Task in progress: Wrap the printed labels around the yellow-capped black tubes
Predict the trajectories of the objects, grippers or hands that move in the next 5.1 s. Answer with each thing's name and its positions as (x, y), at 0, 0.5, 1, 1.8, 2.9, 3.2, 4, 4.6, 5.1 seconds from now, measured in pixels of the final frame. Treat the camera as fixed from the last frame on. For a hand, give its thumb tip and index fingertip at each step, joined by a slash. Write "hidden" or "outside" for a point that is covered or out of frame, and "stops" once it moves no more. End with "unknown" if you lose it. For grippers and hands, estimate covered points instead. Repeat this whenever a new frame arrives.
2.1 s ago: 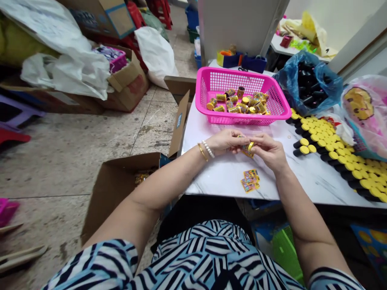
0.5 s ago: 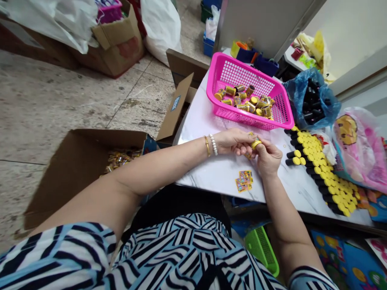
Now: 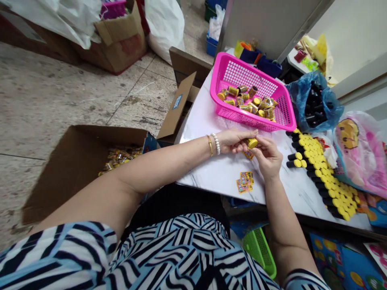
yellow printed label sleeve: (249, 155) (249, 155) (254, 156) (261, 158) (286, 132) (279, 134) (275, 133) (283, 134) (279, 132)
left hand: (261, 132)/(253, 147) (261, 131)/(254, 147) (258, 130)/(252, 148) (261, 152)/(257, 151) (281, 128)/(279, 131) (277, 134)/(273, 135) (273, 132)/(267, 132) (281, 128)/(276, 131) (280, 132)/(274, 131)
right hand: (254, 147)/(257, 139) (257, 146)/(260, 146) (249, 150)/(255, 139) (286, 166)/(285, 165) (299, 135)/(282, 131) (282, 134)/(272, 134) (279, 134)/(273, 135) (284, 134)/(275, 137) (278, 136)/(272, 134)

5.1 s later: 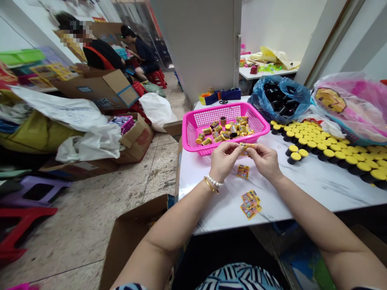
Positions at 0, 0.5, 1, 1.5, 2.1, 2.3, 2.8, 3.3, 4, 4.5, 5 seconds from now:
yellow-capped black tube: (294, 158) (295, 158) (295, 159) (268, 133) (239, 134) (239, 136) (241, 140) (235, 139) (227, 150) (222, 150) (224, 146)
yellow printed label sleeve: (246, 147) (246, 149) (252, 160) (240, 141) (233, 138) (233, 139) (234, 142) (233, 141) (230, 146) (232, 145) (231, 143)
left hand: (245, 147)/(243, 148) (246, 146)/(243, 148) (253, 155)/(251, 158) (235, 142)/(235, 142) (231, 136)/(227, 139) (231, 137)/(229, 139) (233, 138)/(232, 141) (241, 146)/(239, 138) (239, 145)/(238, 144) (232, 139)/(234, 147) (237, 146)/(237, 141)
right hand: (248, 149)/(246, 149) (268, 148)/(270, 147) (293, 157)/(299, 156) (274, 136)/(269, 126) (249, 135)/(248, 130) (246, 137)/(248, 132) (242, 145)/(247, 136) (242, 149)/(242, 133) (236, 153)/(238, 142) (236, 153)/(236, 140) (236, 150)/(237, 131)

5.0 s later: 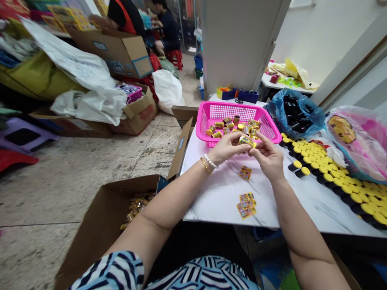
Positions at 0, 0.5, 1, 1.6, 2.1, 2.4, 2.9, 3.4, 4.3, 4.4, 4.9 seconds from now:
yellow printed label sleeve: (245, 172) (245, 172) (245, 172) (245, 172) (245, 172) (245, 172) (247, 173) (247, 171) (244, 157) (247, 160) (251, 158)
left hand: (253, 146)/(252, 141) (252, 141)/(248, 146) (254, 139)/(248, 150) (251, 134)/(249, 153) (250, 134)/(251, 148) (252, 164)/(248, 164) (248, 170)/(249, 167) (250, 171)/(248, 173) (245, 156)/(246, 156) (246, 159)/(248, 158) (249, 154)/(242, 152)
right hand: (250, 149)/(254, 132) (252, 147)/(251, 134) (250, 151)/(252, 141) (248, 151)/(251, 138) (252, 146)/(252, 136) (279, 139)/(282, 130) (270, 168)/(266, 164) (270, 188)/(266, 184) (246, 159)/(242, 158) (246, 162)/(243, 162) (247, 160)/(244, 159)

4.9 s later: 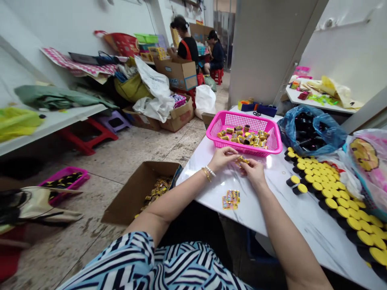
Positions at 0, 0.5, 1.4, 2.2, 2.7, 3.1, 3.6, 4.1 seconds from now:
yellow-capped black tube: (293, 181) (293, 181) (293, 181) (291, 180) (265, 164) (250, 160) (240, 155) (170, 184)
yellow printed label sleeve: (243, 160) (241, 160) (237, 162) (239, 157) (241, 156) (240, 156) (230, 150) (159, 182)
left hand: (240, 156)/(237, 154) (236, 154)/(235, 159) (241, 164)/(238, 164) (241, 154)/(242, 158) (240, 154)/(244, 156) (242, 155)/(242, 157) (228, 142)/(230, 151) (163, 191)/(176, 182)
right hand: (240, 161)/(239, 162) (241, 159)/(238, 162) (241, 160)/(239, 164) (287, 179)/(293, 176) (264, 164)/(270, 158) (247, 161)/(255, 157) (234, 158)/(242, 151) (169, 190)/(161, 182)

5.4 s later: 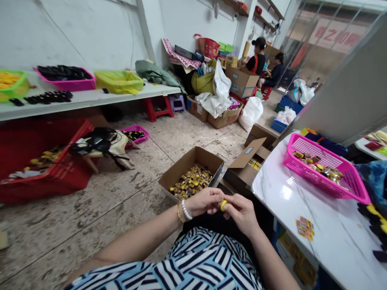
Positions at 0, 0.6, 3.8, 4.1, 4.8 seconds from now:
yellow-capped black tube: (223, 205) (210, 206) (240, 190) (238, 199) (241, 219)
yellow printed label sleeve: hidden hidden (236, 192) (233, 201) (239, 219)
left hand: (225, 198)/(224, 203) (213, 193)/(213, 202) (238, 189)/(242, 188) (238, 196)/(240, 195) (243, 217)/(243, 218)
right hand: (224, 207)/(221, 199) (212, 201)/(211, 199) unknown

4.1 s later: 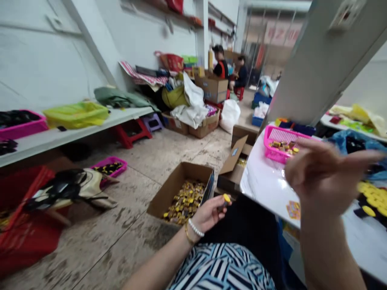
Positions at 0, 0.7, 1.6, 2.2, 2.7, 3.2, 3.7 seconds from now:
yellow-capped black tube: (224, 201) (234, 219) stops
yellow printed label sleeve: (223, 205) (233, 220) stops
left hand: (226, 198)/(229, 197) (236, 217)/(237, 218) (234, 212)/(236, 218) (235, 212)/(235, 218) (235, 211)/(236, 218) (236, 211)/(236, 218) (234, 209)/(230, 212)
right hand: (374, 154)/(289, 143) (237, 221)/(233, 213) (235, 218)/(233, 213) (237, 218)/(236, 211) (237, 218)/(236, 212) (237, 218)/(236, 212) (238, 220)/(235, 215)

